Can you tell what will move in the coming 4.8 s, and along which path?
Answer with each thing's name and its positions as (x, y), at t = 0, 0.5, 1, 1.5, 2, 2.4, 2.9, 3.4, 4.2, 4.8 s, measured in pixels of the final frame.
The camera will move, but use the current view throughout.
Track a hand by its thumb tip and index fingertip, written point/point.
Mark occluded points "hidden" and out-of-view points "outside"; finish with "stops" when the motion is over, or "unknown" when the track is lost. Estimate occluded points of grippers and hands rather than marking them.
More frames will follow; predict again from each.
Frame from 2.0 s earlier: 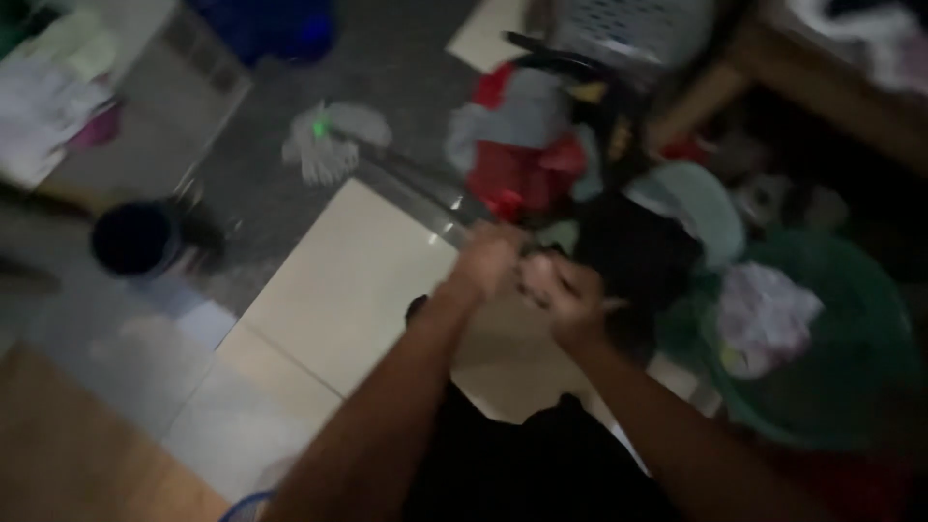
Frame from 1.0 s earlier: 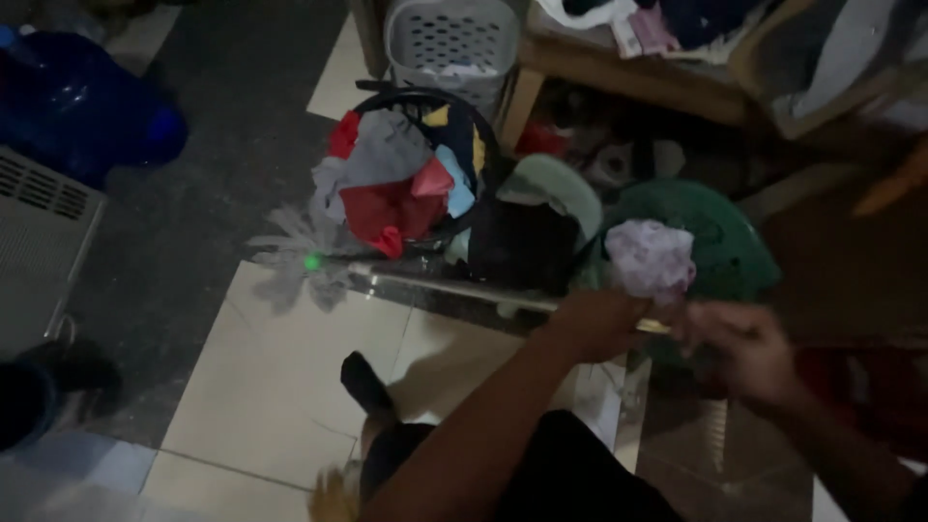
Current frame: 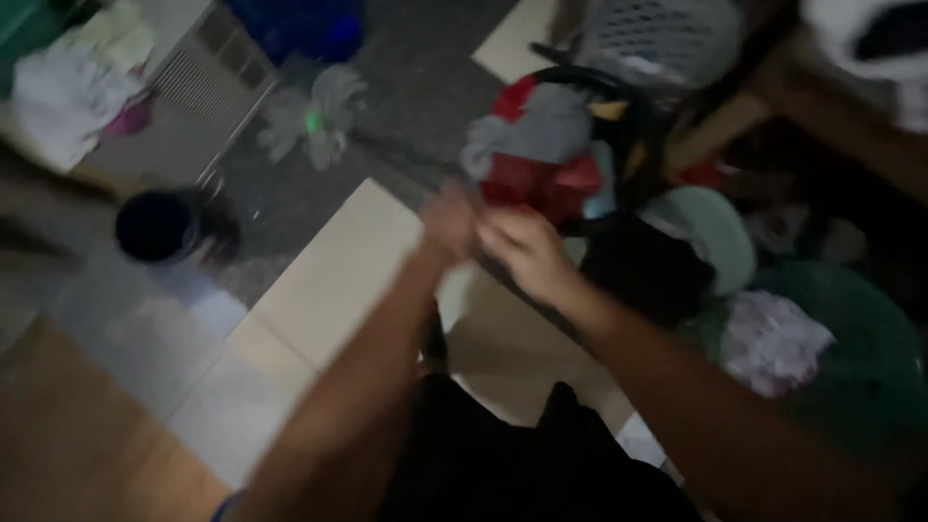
string mop with metal handle: (374, 151) (587, 282) (338, 109) (409, 172) (573, 265) (356, 114) (395, 164) (577, 299) (351, 134) (614, 324)
left hand: (482, 230)/(477, 206) (800, 423)/(787, 404) (445, 192)/(432, 171) (531, 261)/(520, 248) (762, 397)/(750, 383) (468, 215)/(462, 174) (522, 267)/(524, 245) (787, 458)/(778, 439) (457, 216)/(454, 191) (844, 492)/(820, 465)
right hand: (487, 233)/(489, 244) (882, 426)/(853, 446) (436, 155)/(439, 178) (556, 253)/(552, 268) (836, 397)/(803, 404) (467, 192)/(468, 212) (548, 253)/(541, 272) (841, 448)/(808, 437) (451, 193)/(459, 214) (897, 467)/(855, 473)

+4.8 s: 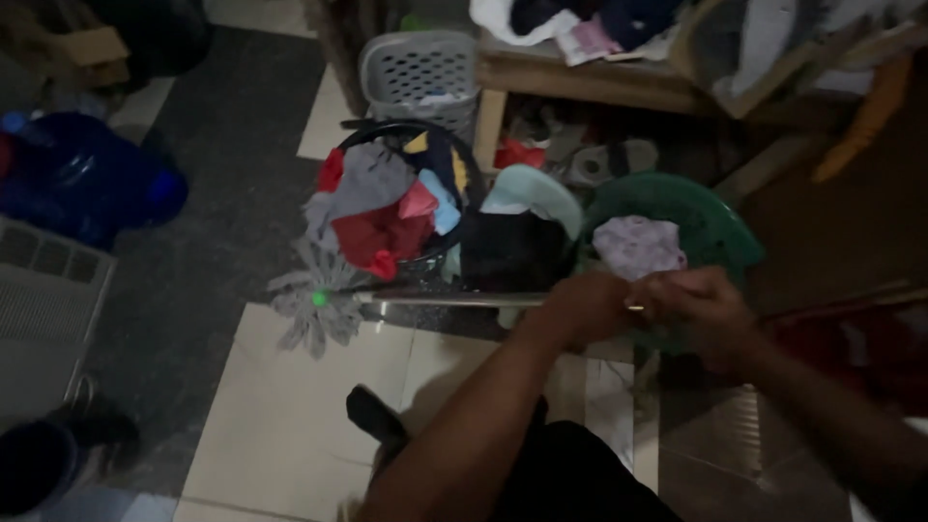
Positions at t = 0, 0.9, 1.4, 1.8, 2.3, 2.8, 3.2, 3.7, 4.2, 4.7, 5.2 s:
string mop with metal handle: (428, 300) (120, 303) (433, 331) (231, 357) (89, 408) (442, 358) (264, 380) (69, 424) (427, 341) (139, 360) (118, 370)
left hand: (634, 326)/(622, 318) (271, 322)/(255, 303) (643, 312)/(618, 309) (404, 350)/(398, 334) (248, 372)/(227, 346) (649, 341)/(639, 316) (429, 363)/(423, 350) (229, 388)/(207, 362) (635, 338)/(619, 324) (324, 360)/(311, 338) (292, 343)/(285, 334)
right hand: (649, 287)/(636, 308) (224, 310)/(244, 321) (664, 273)/(652, 291) (403, 345)/(400, 347) (203, 372)/(223, 377) (676, 299)/(670, 320) (434, 351)/(432, 362) (171, 401)/(195, 402) (659, 309)/(648, 321) (298, 359)/(312, 361) (258, 346)/(266, 351)

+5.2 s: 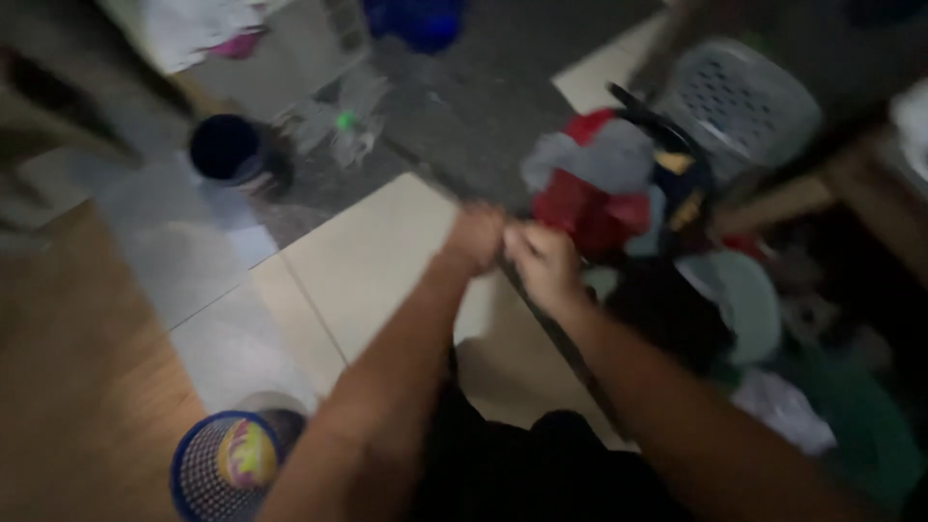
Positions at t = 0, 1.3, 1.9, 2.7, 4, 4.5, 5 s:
string mop with metal handle: (403, 160) (307, 159) (596, 399) (315, 95) (362, 123) (365, 137) (577, 362)
left hand: (506, 245)/(506, 233) (402, 215)/(406, 200) outside (370, 151)/(374, 132) (436, 222)/(441, 196) (435, 225)/(437, 203) outside
right hand: (513, 237)/(508, 243) (386, 203)/(392, 222) outside (358, 122)/(372, 141) (430, 206)/(436, 219) (430, 204)/(440, 223) outside

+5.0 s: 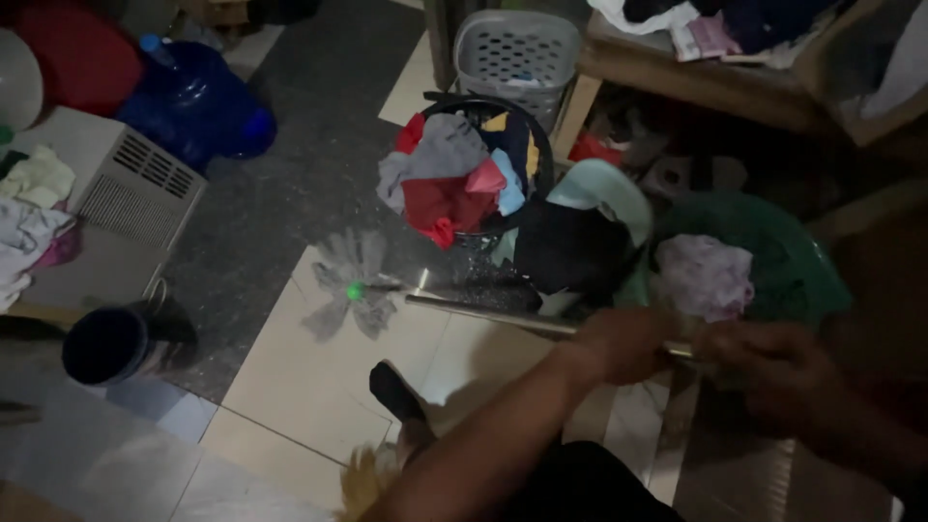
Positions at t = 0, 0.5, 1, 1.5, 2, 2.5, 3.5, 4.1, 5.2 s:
string mop with metal handle: (461, 309) (174, 245) (177, 260) (438, 307) (121, 257) (170, 266) (137, 213) (376, 270) (123, 153)
left hand: (660, 365)/(659, 349) (309, 283)/(300, 262) (309, 294)/(307, 283) (634, 353)/(629, 336) (272, 289)/(257, 262) (319, 294)/(311, 270) (267, 259)/(254, 230) (533, 349)/(530, 338) (249, 229)/(253, 190)
right hand: (710, 347)/(702, 367) (269, 272)/(289, 279) (277, 283)/(298, 291) (686, 321)/(674, 344) (213, 278)/(231, 283) (288, 288)/(295, 290) (212, 236)/(236, 246) (560, 341)/(569, 356) (204, 197)/(228, 214)

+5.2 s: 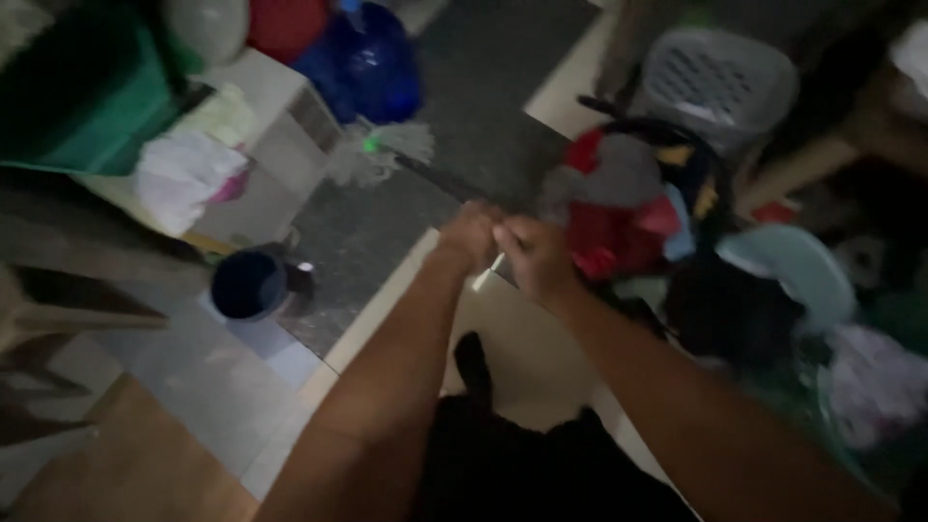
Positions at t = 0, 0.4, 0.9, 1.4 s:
string mop with metal handle: (415, 167) (614, 324) (494, 215) (423, 160)
left hand: (496, 259)/(504, 219) (793, 470)/(797, 443) (583, 312)/(591, 301) (498, 251)/(502, 217)
right hand: (497, 234)/(509, 253) (886, 506)/outside (622, 321)/(630, 341) (504, 231)/(513, 245)

